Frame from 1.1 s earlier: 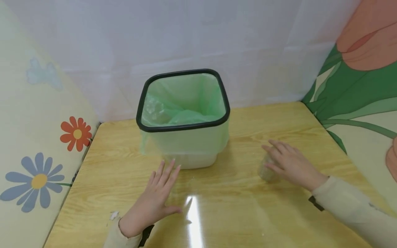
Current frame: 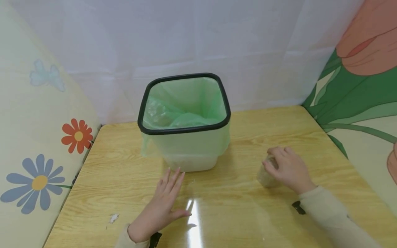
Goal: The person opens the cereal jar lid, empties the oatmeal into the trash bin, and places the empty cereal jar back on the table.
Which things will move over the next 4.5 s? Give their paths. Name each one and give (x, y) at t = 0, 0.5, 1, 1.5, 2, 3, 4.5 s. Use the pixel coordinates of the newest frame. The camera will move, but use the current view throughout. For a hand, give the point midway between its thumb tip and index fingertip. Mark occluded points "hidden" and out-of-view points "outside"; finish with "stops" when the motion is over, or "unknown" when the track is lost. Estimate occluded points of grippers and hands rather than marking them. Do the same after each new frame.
clear jar of oatmeal: (268, 173) (262, 175) (256, 176) (250, 177) (244, 179) (233, 182) (215, 187)
clear round jar lid: (273, 163) (267, 165) (259, 167) (254, 169) (247, 171) (237, 175) (218, 180)
right hand: (274, 158) (267, 160) (261, 162) (255, 164) (248, 166) (236, 170) (217, 175)

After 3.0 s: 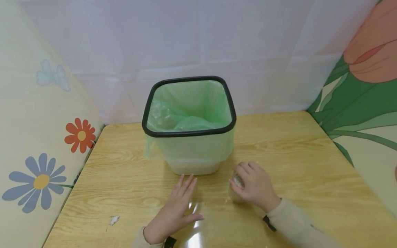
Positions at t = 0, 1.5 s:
clear jar of oatmeal: (238, 187) (219, 192)
clear round jar lid: (241, 180) (222, 185)
left hand: (207, 199) (217, 197)
right hand: (240, 175) (220, 179)

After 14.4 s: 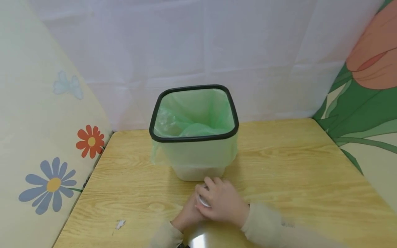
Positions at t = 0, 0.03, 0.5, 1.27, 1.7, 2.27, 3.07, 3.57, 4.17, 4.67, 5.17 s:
clear round jar lid: (209, 196) (209, 196) (209, 197) (209, 197) (210, 197) (210, 197) (212, 199) (222, 196) (234, 194) (240, 195) (242, 197)
right hand: (205, 197) (205, 196) (207, 190) (207, 203) (207, 194) (207, 196) (209, 205) (219, 198) (230, 194) (237, 193) (240, 195)

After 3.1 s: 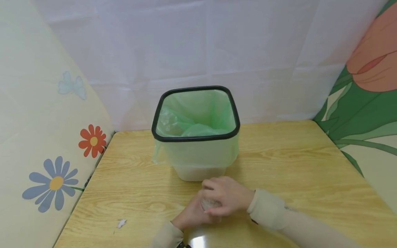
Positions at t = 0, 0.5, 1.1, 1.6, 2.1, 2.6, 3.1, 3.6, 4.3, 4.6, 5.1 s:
clear round jar lid: (213, 198) (223, 196) (235, 193) (240, 195) (242, 197) (242, 198) (241, 199) (241, 201) stops
right hand: (210, 204) (220, 197) (231, 194) (238, 193) (240, 195) (242, 199) (241, 199) (242, 200) (243, 205) stops

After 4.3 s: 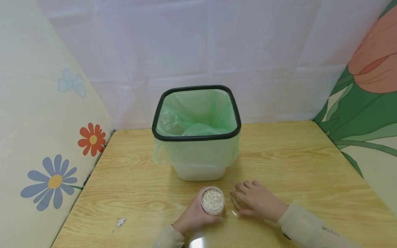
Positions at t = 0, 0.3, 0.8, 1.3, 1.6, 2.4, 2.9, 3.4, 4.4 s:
clear jar of oatmeal: (213, 201) (213, 201) (213, 201) (213, 201) (213, 201) (207, 201) (198, 201) (194, 199) (186, 193)
right hand: (243, 205) (243, 206) (243, 207) (243, 207) (243, 207) (245, 197) (245, 189) (246, 187) (249, 169)

